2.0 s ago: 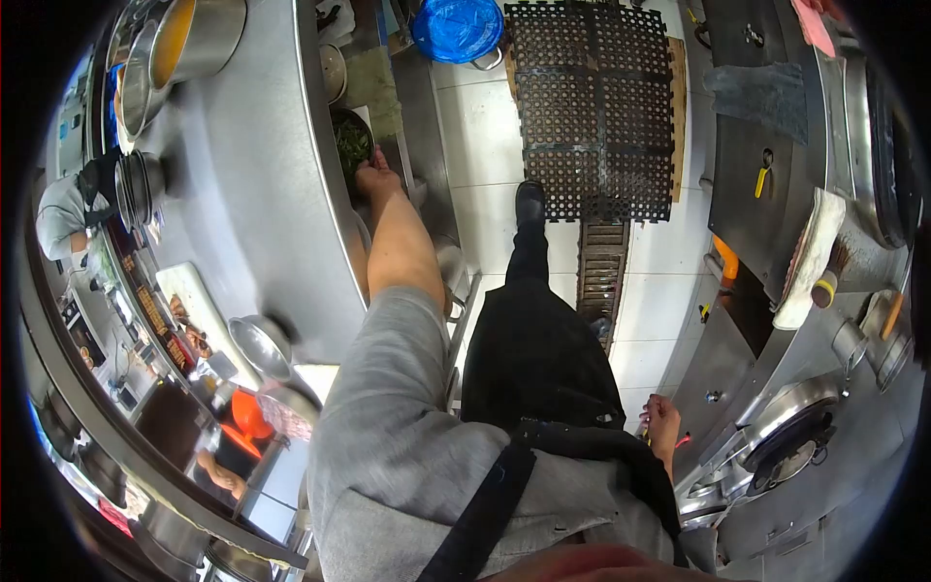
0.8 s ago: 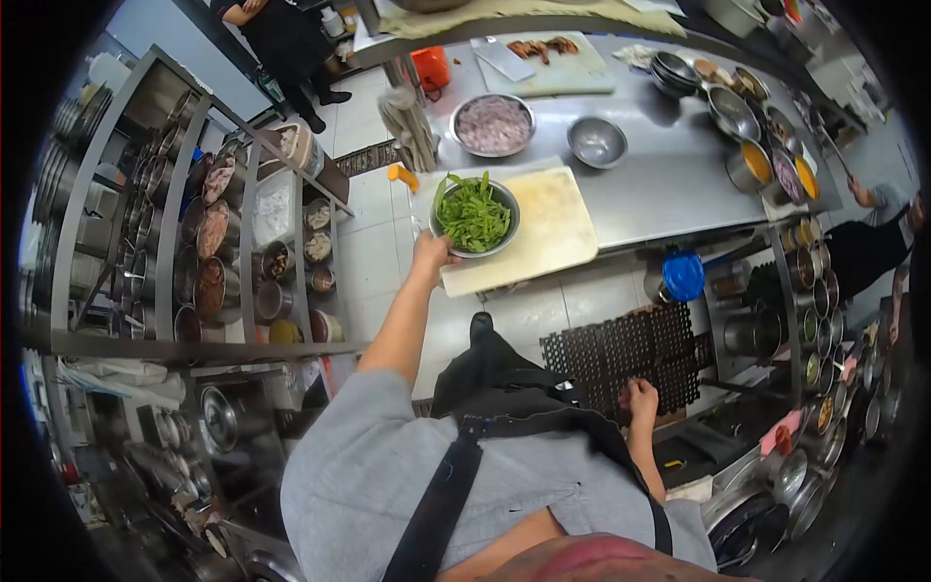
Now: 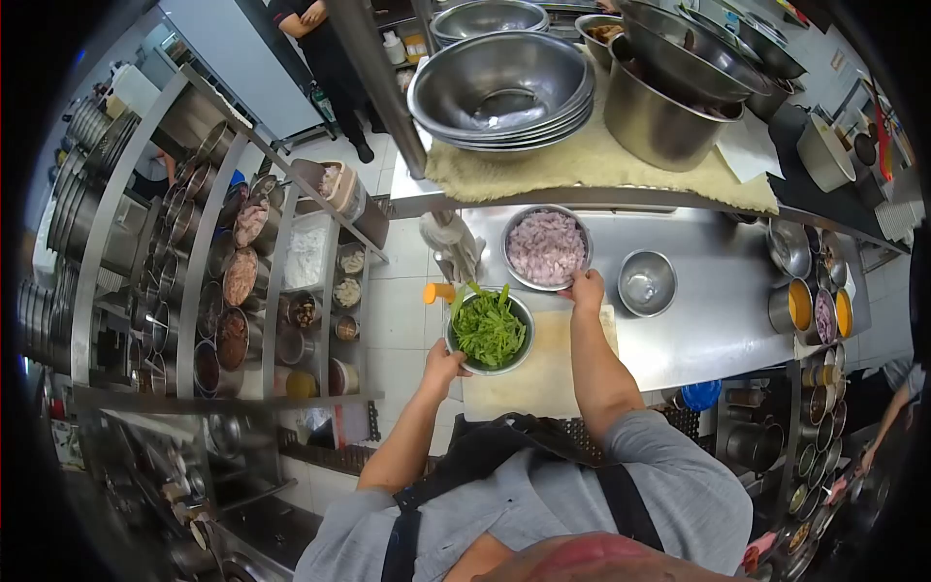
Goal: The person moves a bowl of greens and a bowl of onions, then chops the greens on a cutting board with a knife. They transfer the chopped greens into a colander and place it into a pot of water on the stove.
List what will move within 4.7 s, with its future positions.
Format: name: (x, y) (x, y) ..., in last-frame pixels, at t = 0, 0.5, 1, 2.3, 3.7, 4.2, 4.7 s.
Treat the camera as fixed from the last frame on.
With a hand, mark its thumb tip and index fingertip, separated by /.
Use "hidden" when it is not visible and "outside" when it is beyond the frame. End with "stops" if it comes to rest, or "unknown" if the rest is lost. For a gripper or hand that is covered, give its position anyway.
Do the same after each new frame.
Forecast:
steel bowl of leafy greens: (489, 330) (519, 286) (519, 275) stops
steel bowl of chopped red onions: (547, 247) (611, 248) stops
steel colander bowl: hidden hidden hidden (97, 117) (652, 331) (677, 315) (677, 315)
left hand: (462, 351)/(461, 339) (492, 305)/(490, 298) (463, 331)/(461, 322) (95, 125)/(94, 125) (617, 356)/(629, 345) (441, 334)/(438, 323) (442, 284)/(434, 270)
right hand: (574, 268)/(575, 272) (631, 271)/(632, 275) (612, 312)/(606, 314) (432, 385)/(432, 390) (686, 351)/(677, 359) (671, 357)/(672, 350) (551, 402)/(550, 397)

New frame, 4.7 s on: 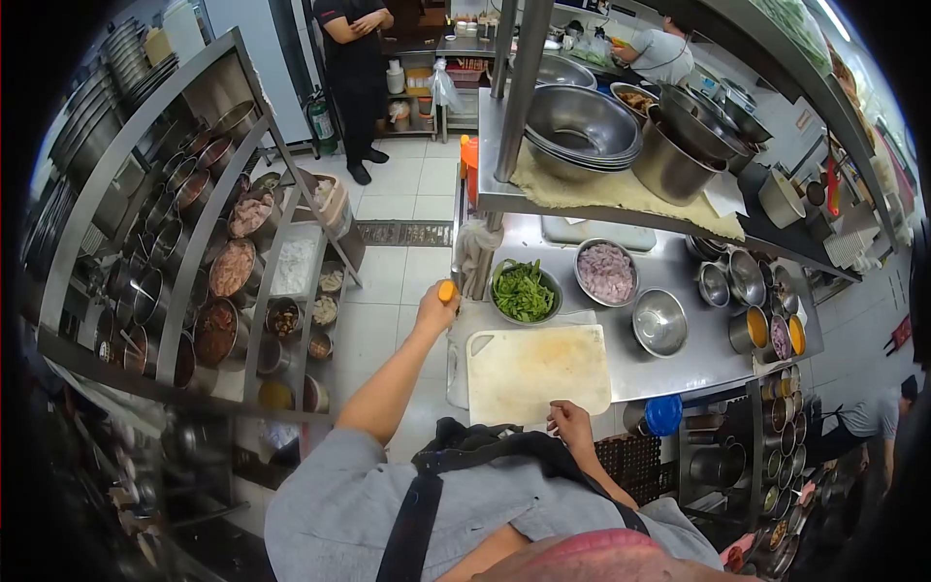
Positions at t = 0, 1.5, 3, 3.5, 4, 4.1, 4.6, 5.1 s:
orange-handled knife: (448, 294) (592, 398) (586, 386) (587, 386) (587, 387) (588, 386) (598, 382) (597, 386)
handful of leafy greens: hidden hidden hidden hidden hidden (528, 285) (572, 348) (564, 355)
left hand: (457, 294)/(449, 281) (623, 329)/(621, 321) (575, 304)/(574, 291) (515, 303)/(521, 278) (516, 290)/(528, 277) (517, 287)/(527, 271) (574, 356)/(568, 338) (556, 364)/(551, 336)
right hand: (555, 406)/(551, 402) (599, 430)/(604, 431) (596, 416)/(599, 406) (598, 412)/(600, 403) (597, 413)/(600, 402) (598, 413)/(600, 403) (606, 409)/(606, 405) (606, 412)/(603, 411)

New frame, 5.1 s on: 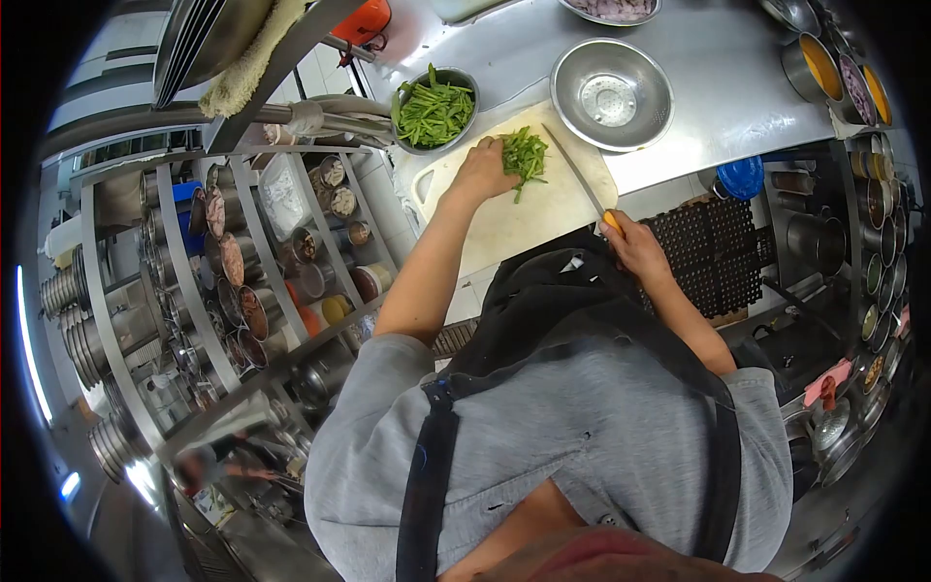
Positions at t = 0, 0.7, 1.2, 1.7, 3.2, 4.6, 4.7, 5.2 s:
orange-handled knife: (585, 182) (565, 176) (546, 176) (564, 163) (611, 142) (572, 166) (567, 160) (548, 151)
handful of leafy greens: (522, 156) (529, 164) (532, 165) (526, 168) (594, 81) (605, 97) stops
left hand: (515, 173)/(497, 139) (510, 159)/(503, 143) (519, 160)/(517, 154) (487, 151)/(477, 137) (593, 67)/(589, 58) (421, 87)/(421, 94) (419, 90)/(420, 97) (404, 98)/(413, 93)
right hand: (602, 221)/(606, 215) (598, 211)/(600, 207) (576, 202)/(582, 198) (588, 201)/(591, 196) (602, 169)/(609, 145) (598, 211)/(596, 179) (593, 211)/(590, 177) (586, 203)/(582, 179)

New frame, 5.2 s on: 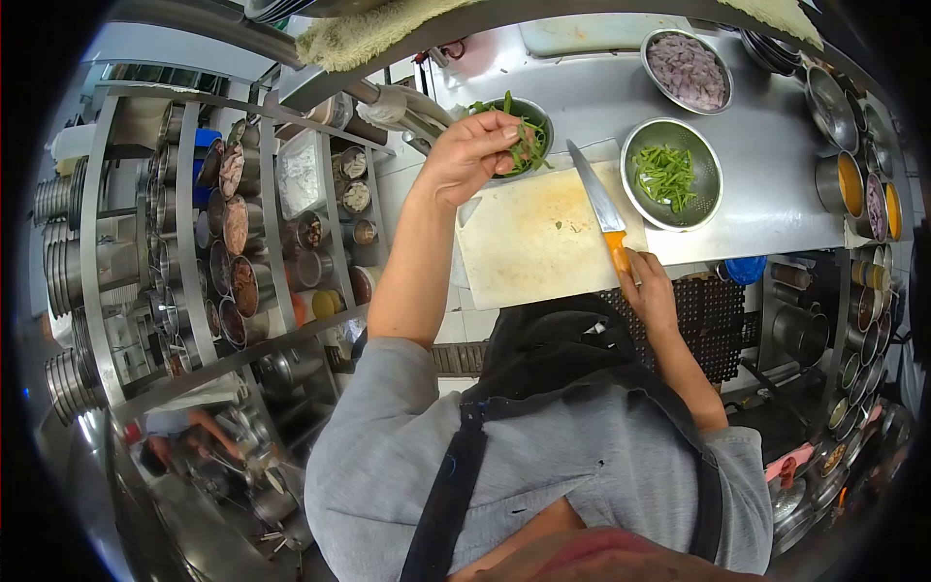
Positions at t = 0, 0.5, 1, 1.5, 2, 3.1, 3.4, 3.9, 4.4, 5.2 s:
single green leaf: (521, 141) (668, 420) (655, 505) (445, 290) (333, 226) hidden hidden hidden hidden hidden
left hand: (511, 126)/(520, 124) (657, 409)/(638, 409) (655, 495)/(624, 470) (408, 283)/(420, 265) (319, 218)/(325, 214) (352, 123)/(346, 128) (406, 211)/(407, 214) (417, 275)/(417, 275) (455, 198)/(465, 181) (502, 151)/(516, 109)
right hand: (627, 270)/(630, 247) (639, 274)/(643, 253) (638, 273)/(641, 252) (606, 231)/(606, 220) (574, 219)/(577, 214) (383, 179)/(389, 179) (376, 190)/(382, 191) (317, 335)/(323, 327) (373, 399)/(365, 380) (733, 165)/(738, 158)

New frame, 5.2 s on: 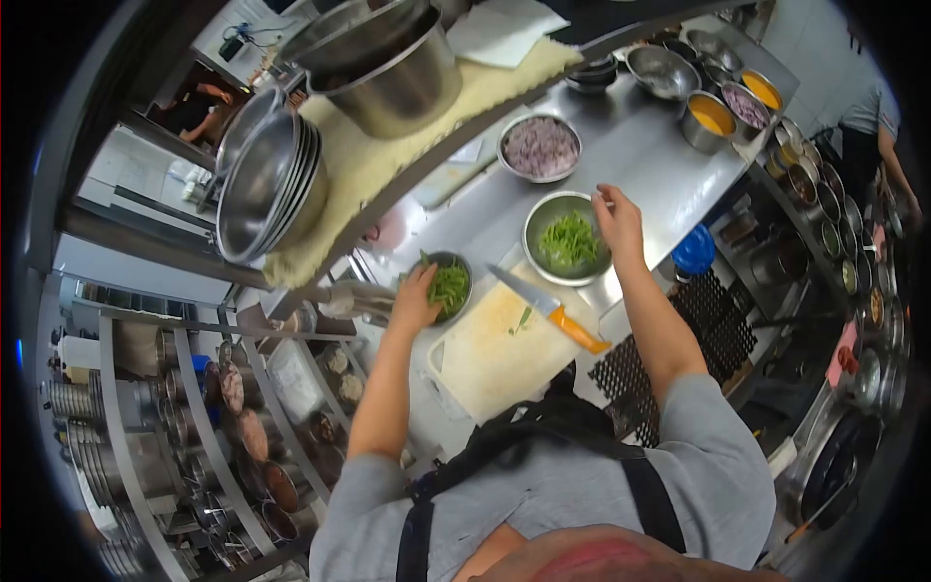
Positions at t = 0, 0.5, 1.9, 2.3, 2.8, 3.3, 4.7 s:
steel bowl of chopped red onions: (540, 148) (541, 148) outside outside hidden hidden hidden
orange-handled knife: (547, 307) (547, 307) (547, 307) (547, 307) (547, 307) (540, 310) (562, 335)
left hand: (437, 299)/(431, 262) (422, 370)/(411, 351) (517, 324)/(505, 299) (525, 309)/(509, 287) (434, 315)/(423, 300) (444, 298)/(451, 262) (432, 278)/(423, 262)
right hand: (595, 198)/(598, 189) (575, 151)/(577, 157) outside outside (638, 282)/(637, 289) (575, 335)/(565, 307) (582, 371)/(586, 351)

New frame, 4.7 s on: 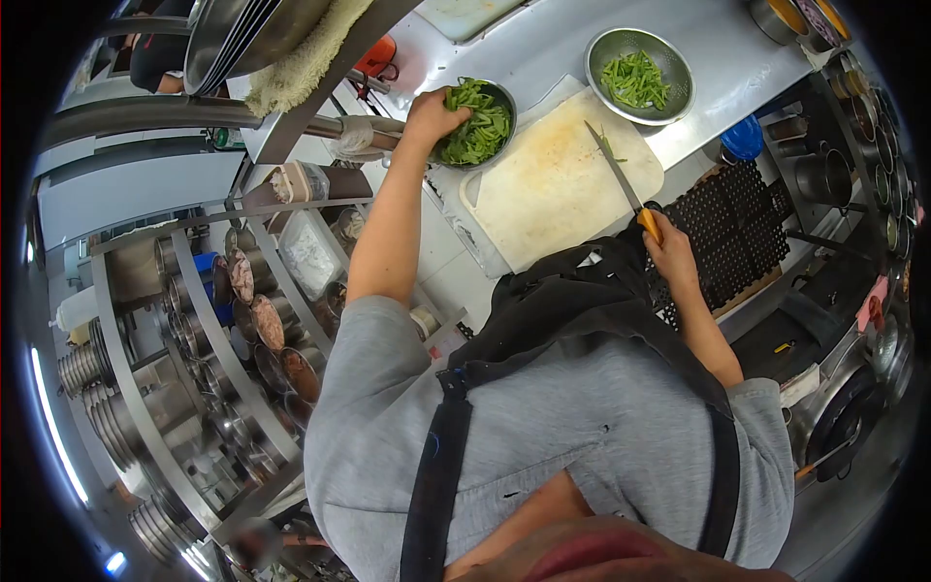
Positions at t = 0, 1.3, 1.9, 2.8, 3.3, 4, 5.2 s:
orange-handled knife: (626, 185) (623, 182) (595, 185) (590, 181) (579, 192) (570, 188) (555, 223)
handful of leafy greens: (467, 105) (572, 175) (578, 174) (572, 176) (575, 172) (568, 170) (563, 173)
left hand: (469, 108)/(457, 92) (577, 194)/(566, 152) (572, 182)/(573, 161) (551, 188)/(547, 163) (561, 185)/(557, 165) (541, 190)/(534, 175) (481, 141)/(492, 110)
right hand: (647, 230)/(652, 207) (644, 229)/(646, 219) (619, 223)/(621, 210) (621, 224)/(622, 211) (603, 224)/(605, 212) (605, 228)/(606, 215) (592, 246)/(593, 237)

